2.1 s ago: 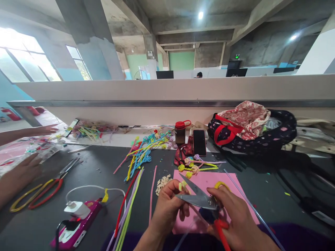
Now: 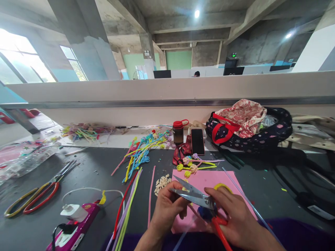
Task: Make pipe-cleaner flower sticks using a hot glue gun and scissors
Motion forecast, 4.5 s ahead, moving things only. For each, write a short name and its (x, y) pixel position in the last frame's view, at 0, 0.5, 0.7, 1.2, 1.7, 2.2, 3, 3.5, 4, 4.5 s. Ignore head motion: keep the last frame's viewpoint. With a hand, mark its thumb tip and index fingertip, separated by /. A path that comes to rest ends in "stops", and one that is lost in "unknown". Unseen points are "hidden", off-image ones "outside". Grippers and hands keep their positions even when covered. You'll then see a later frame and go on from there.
scissors with red and yellow handles: (207, 202) (207, 202) (207, 201) (215, 199) (207, 202) stops
pink pipe-cleaner stem with pale yellow flower: (193, 210) (193, 209) (193, 209) (193, 210) (185, 212) (189, 211) (190, 211) stops
left hand: (191, 194)/(183, 197) (190, 194)/(184, 196) (190, 194)/(183, 194) (189, 194)/(185, 196) (183, 191)/(182, 193) (184, 192)/(182, 192) (186, 190)/(182, 193) (186, 191)/(184, 194) stops
right hand: (209, 222)/(206, 192) (211, 220)/(206, 189) (212, 219)/(207, 188) (217, 221)/(210, 187) (219, 228)/(206, 193) (208, 222)/(206, 191) (212, 222)/(206, 193) (212, 221)/(205, 193) (206, 225)/(206, 192) (207, 226)/(206, 192)

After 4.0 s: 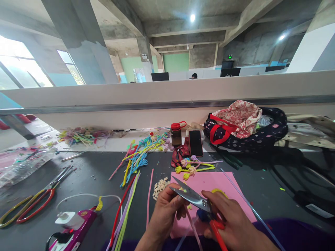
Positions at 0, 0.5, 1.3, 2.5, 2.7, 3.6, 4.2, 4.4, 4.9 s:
right hand: (205, 228)/(203, 195) (205, 229)/(203, 195) (211, 231)/(204, 195) (210, 228)/(205, 195) stops

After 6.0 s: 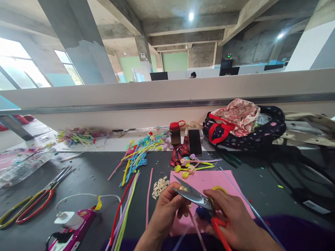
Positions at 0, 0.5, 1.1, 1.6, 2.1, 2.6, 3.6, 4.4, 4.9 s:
scissors with red and yellow handles: (206, 202) (206, 203) (206, 204) (206, 203) (208, 203) (206, 202) (208, 203) (220, 197) (226, 185)
pink pipe-cleaner stem with pale yellow flower: (191, 215) (191, 216) (191, 216) (192, 216) (192, 216) (192, 217) (192, 217) (189, 216) (191, 227)
left hand: (184, 193)/(183, 197) (185, 194)/(185, 197) (185, 193)/(183, 199) (185, 196)/(185, 198) (186, 194)/(184, 197) (185, 197)/(183, 198) (189, 196)/(186, 200) (186, 194)/(185, 198) (206, 214)/(204, 219)
right hand: (209, 226)/(205, 195) (209, 228)/(204, 196) (212, 230)/(203, 199) (212, 230)/(203, 198) (208, 227)/(204, 193) (211, 229)/(205, 196) (214, 237)/(207, 200) (215, 220)/(209, 192) (221, 215)/(214, 190)

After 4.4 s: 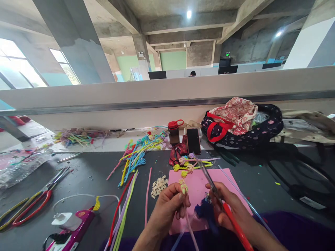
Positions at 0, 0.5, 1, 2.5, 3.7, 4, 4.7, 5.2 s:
scissors with red and yellow handles: (218, 196) (224, 184) (220, 190) (215, 194) (206, 204) (205, 205) stops
pink pipe-cleaner stem with pale yellow flower: (187, 215) (189, 226) (192, 231) (194, 226) (188, 222) stops
left hand: (184, 193)/(184, 197) (204, 212)/(203, 217) (209, 216)/(207, 221) (193, 213)/(191, 212) (188, 209)/(183, 204) (186, 212)/(184, 205) (189, 210)/(184, 206) (191, 207)/(186, 207)
right hand: (213, 219)/(207, 191) (218, 214)/(212, 189) (215, 219)/(207, 194) (211, 218)/(205, 199) (210, 224)/(205, 194) (207, 226)/(204, 196) (207, 224)/(203, 199) (208, 226)/(203, 201)

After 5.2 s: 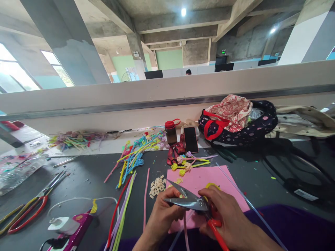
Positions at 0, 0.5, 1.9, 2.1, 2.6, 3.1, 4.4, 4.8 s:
scissors with red and yellow handles: (201, 204) (202, 203) (207, 192) (206, 194) (207, 197) (216, 186) (250, 182) (244, 179)
pink pipe-cleaner stem with pale yellow flower: (185, 221) (185, 221) (174, 226) (174, 225) (176, 225) (178, 226) (169, 215) (171, 221)
left hand: (188, 205)/(183, 205) (189, 204)/(183, 206) (185, 206)/(180, 203) (186, 206)/(180, 203) (189, 204)/(182, 203) (191, 203)/(185, 203) (165, 188)/(167, 188) (170, 191)/(172, 192)
right hand: (205, 223)/(200, 198) (207, 226)/(200, 196) (205, 212)/(201, 192) (205, 214)/(200, 194) (205, 219)/(201, 197) (211, 197)/(206, 182) (256, 191)/(254, 181) (255, 190)/(247, 174)

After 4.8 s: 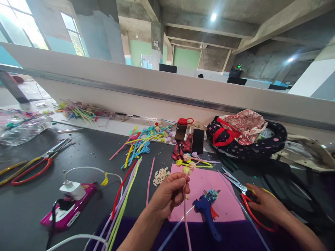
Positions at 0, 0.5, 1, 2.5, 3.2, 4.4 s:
pink pipe-cleaner stem with pale yellow flower: (185, 207) (179, 210) (179, 213) (176, 206) (177, 208) (170, 201)
blue hot glue gun: (206, 207) (206, 207) (206, 207) (204, 203) (208, 208) (203, 215)
left hand: (187, 181)/(187, 182) (185, 177)/(186, 179) (187, 176)/(186, 180) (183, 172)/(184, 175) (183, 172)/(184, 176) (174, 166)/(176, 169)
right hand: (251, 201)/(245, 186) (252, 203)/(247, 189) (217, 195)/(212, 194) (215, 194)/(213, 195) (211, 217)/(215, 215) (191, 186)/(190, 186)

